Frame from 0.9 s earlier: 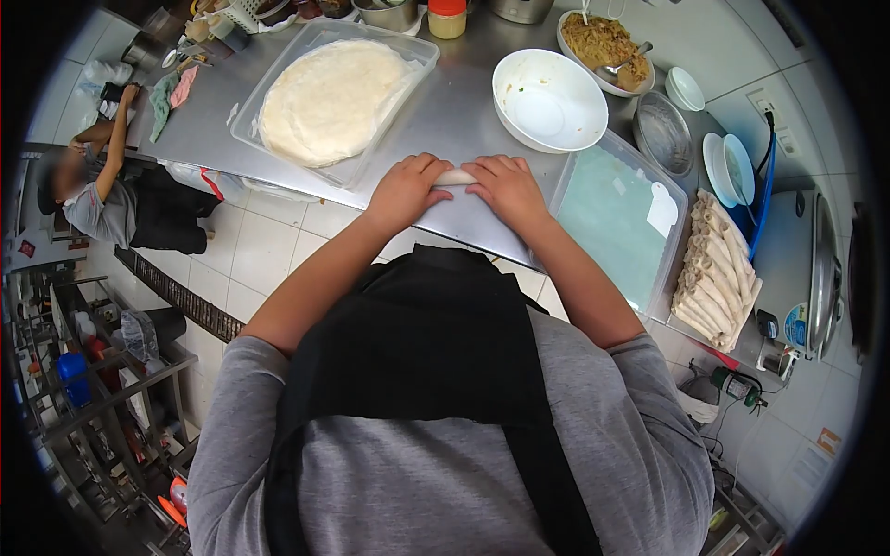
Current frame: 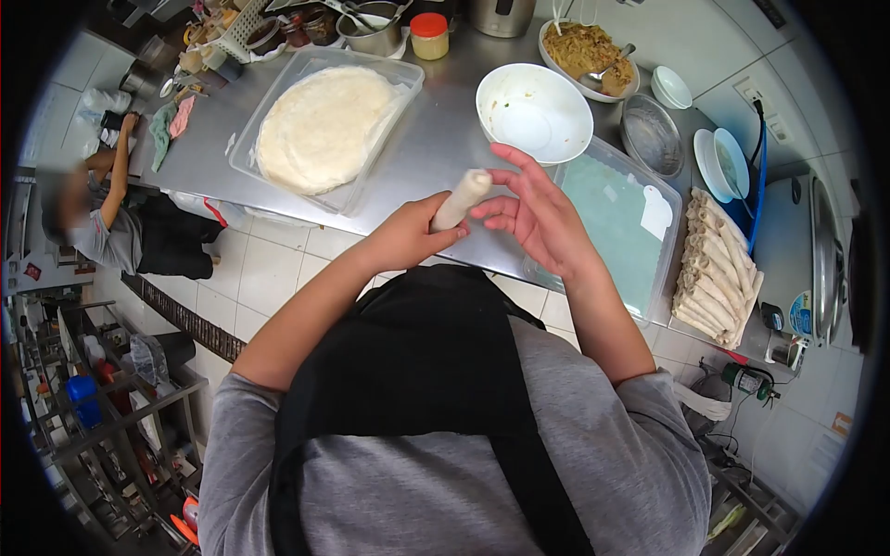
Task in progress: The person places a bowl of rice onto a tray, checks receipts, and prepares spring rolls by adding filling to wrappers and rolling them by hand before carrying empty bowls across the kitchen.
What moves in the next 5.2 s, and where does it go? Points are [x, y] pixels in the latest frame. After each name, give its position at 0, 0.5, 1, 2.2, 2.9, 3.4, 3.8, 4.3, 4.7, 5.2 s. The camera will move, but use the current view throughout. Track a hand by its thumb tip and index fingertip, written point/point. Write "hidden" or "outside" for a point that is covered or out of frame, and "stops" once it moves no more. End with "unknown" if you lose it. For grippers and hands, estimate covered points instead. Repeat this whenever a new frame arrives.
hand-rolled spring roll: [460, 200] [428, 173] [407, 168] [259, 193] [222, 143] [219, 153] stops
metal mixing bowl: [651, 135] [651, 135] [651, 135] [651, 135] [651, 135] [651, 135] [651, 135] [651, 135] [658, 127] [540, 112]
left hand: [463, 233]/[462, 214] [466, 167]/[466, 165] [442, 136]/[434, 135] [234, 172]/[241, 168] [221, 152]/[205, 134] [314, 319]/[305, 296] [328, 344]/[319, 329] [395, 342]/[387, 324] [480, 171]/[468, 151] [511, 133]/[476, 121]
right hand: [518, 170]/[487, 156] [452, 257]/[457, 201] [458, 243]/[455, 212] [425, 250]/[424, 216] [479, 341]/[490, 325] [500, 323]/[507, 306] [574, 200]/[567, 192] [693, 165]/[719, 166] [679, 161]/[691, 149] [584, 113]/[593, 91]

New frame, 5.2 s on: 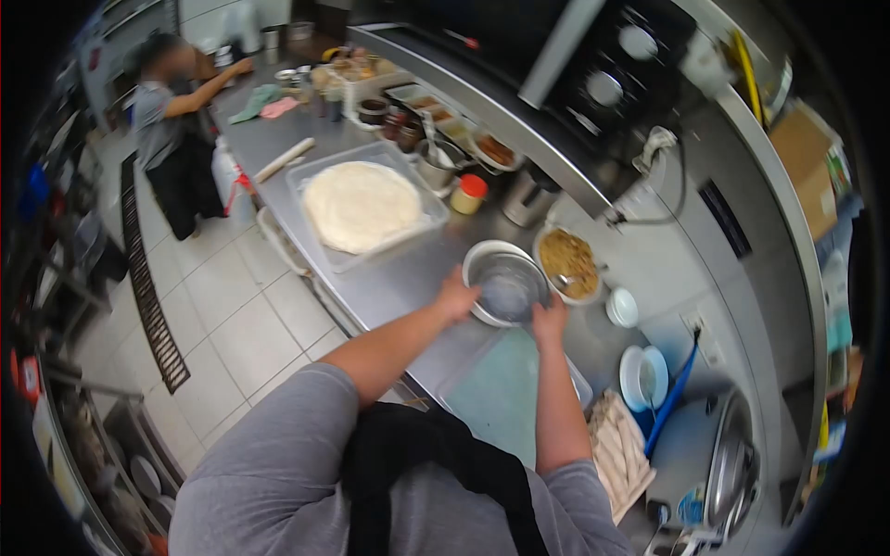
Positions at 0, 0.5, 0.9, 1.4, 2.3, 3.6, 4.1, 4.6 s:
hand-rolled spring roll: [284, 160] [284, 160] [284, 160] [284, 160] [250, 137] [111, 72] [113, 46] [115, 27]
large white bowl: [501, 281] [451, 297] [288, 260] [145, 195] [63, 200] [68, 128] [80, 104] [80, 95]
metal mixing bowl: [509, 288] [455, 299] [296, 262] [159, 202] [68, 204] [71, 132] [82, 107] [81, 98]
left hand: [481, 289]/[461, 271] [419, 309]/[408, 276] [242, 275]/[259, 227] [129, 232]/[145, 219] [60, 221]/[66, 218] [65, 139]/[68, 139] [77, 113]/[80, 112] [78, 102]/[79, 103]
right hand: [540, 301]/[556, 287] [472, 329]/[481, 321] [307, 296]/[317, 293] [220, 167]/[246, 159] [237, 136]/[247, 133] [106, 67]/[107, 69] [138, 109]/[141, 109] [114, 25]/[115, 25]

